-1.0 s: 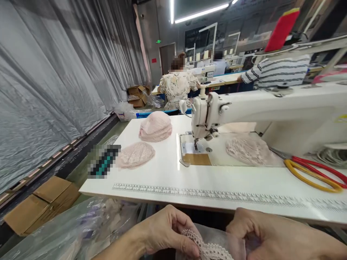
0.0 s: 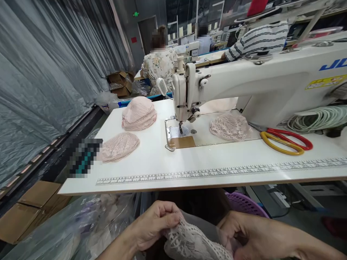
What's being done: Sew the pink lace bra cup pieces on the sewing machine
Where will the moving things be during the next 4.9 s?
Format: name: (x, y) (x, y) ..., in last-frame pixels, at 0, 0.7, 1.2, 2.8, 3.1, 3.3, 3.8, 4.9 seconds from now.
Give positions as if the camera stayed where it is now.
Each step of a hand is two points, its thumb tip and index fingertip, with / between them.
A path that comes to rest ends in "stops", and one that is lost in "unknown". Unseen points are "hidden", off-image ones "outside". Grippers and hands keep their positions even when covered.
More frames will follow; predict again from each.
pink lace bra cup with mesh lining: (195, 240) (191, 237) (197, 257) hidden hidden hidden hidden hidden
pink lace bra cup with mesh lining: (231, 126) (231, 126) (231, 126) (231, 126) (226, 124) (220, 136) (202, 230) (188, 238)
left hand: (184, 223)/(183, 229) (184, 216)/(180, 222) (193, 246)/(198, 248) unknown
right hand: outside (207, 243)/(211, 256) outside/(223, 221) unknown

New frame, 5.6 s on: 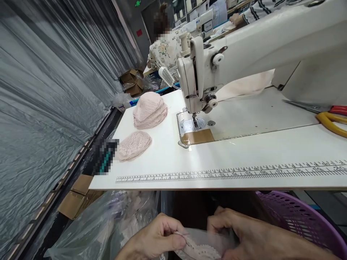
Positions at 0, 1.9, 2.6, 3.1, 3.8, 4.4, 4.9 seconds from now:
pink lace bra cup with mesh lining: (202, 246) (179, 217) (195, 243) (203, 251) outside outside outside
right hand: outside/(217, 249) (176, 245)/(163, 230) (193, 243)/(205, 255) (199, 255)/(202, 257) outside outside outside

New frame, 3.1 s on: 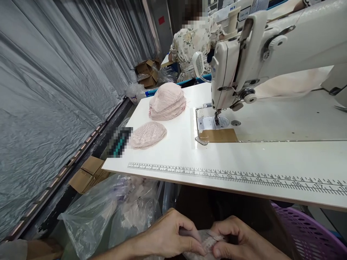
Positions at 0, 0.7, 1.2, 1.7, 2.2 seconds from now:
pink lace bra cup with mesh lining: (206, 246) outside outside outside (209, 252)
left hand: (207, 253)/(204, 252) outside outside outside outside/(199, 256)
right hand: (210, 249)/(211, 252) outside outside outside outside

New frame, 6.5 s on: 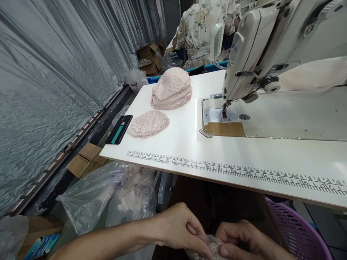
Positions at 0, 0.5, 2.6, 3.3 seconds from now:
pink lace bra cup with mesh lining: (209, 248) (209, 245) hidden (168, 86)

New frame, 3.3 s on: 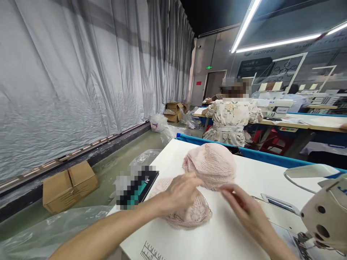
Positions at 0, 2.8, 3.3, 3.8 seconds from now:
flat stack of pink lace pieces: (183, 206) (210, 218) (192, 199) (182, 189)
left hand: (199, 188)/(206, 185) outside unknown
right hand: (221, 187)/(220, 187) outside outside outside

